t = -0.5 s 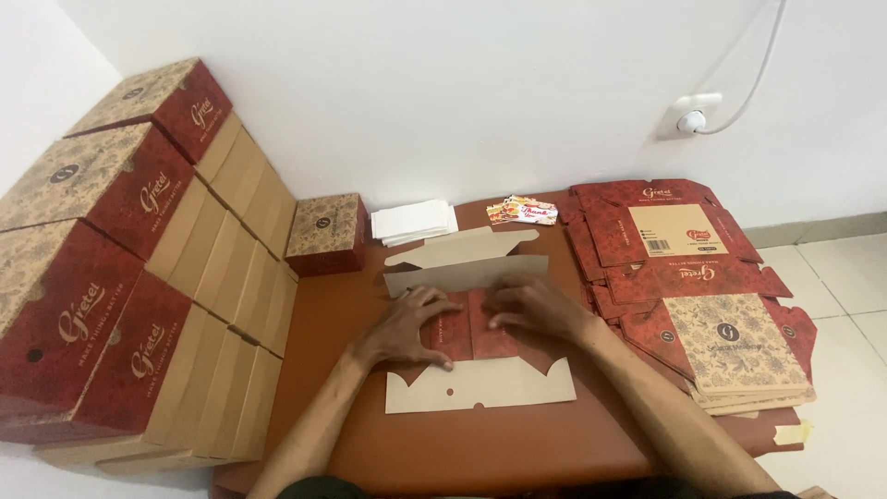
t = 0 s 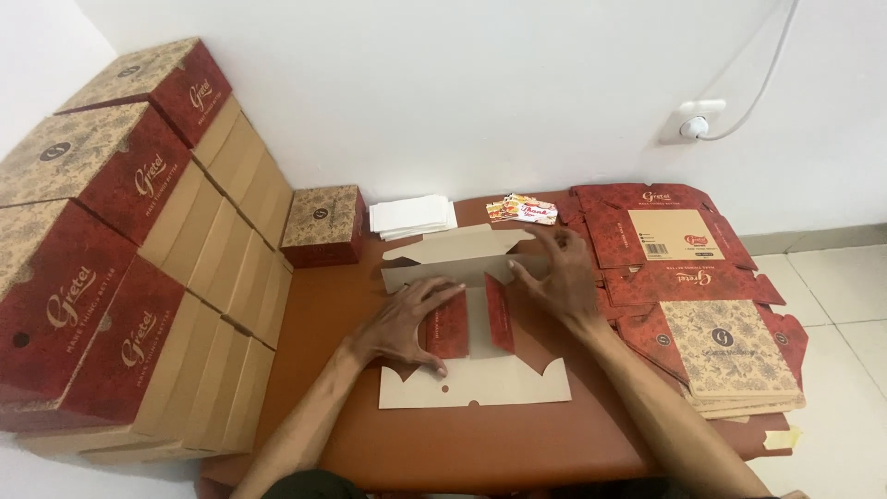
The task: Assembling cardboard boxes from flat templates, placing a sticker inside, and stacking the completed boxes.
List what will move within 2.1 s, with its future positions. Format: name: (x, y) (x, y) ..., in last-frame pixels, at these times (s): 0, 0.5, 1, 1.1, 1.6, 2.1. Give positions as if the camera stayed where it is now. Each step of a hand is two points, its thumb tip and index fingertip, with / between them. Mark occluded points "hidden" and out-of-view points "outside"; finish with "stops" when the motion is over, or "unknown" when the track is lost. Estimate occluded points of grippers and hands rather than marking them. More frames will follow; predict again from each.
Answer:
red and tan cardboard box template: (473, 322) (465, 322) (476, 305) (480, 297) (473, 284) (466, 278)
left hand: (446, 386)/(464, 289) (448, 373)/(462, 292) (450, 360)/(460, 277) (449, 345)/(454, 272) (434, 332)/(447, 273) (438, 305)/(419, 280)
right hand: (512, 267)/(527, 227) (505, 283)/(502, 252) (539, 258)/(527, 251) (546, 252)/(533, 245) (525, 254)/(509, 243) (541, 263)/(489, 258)

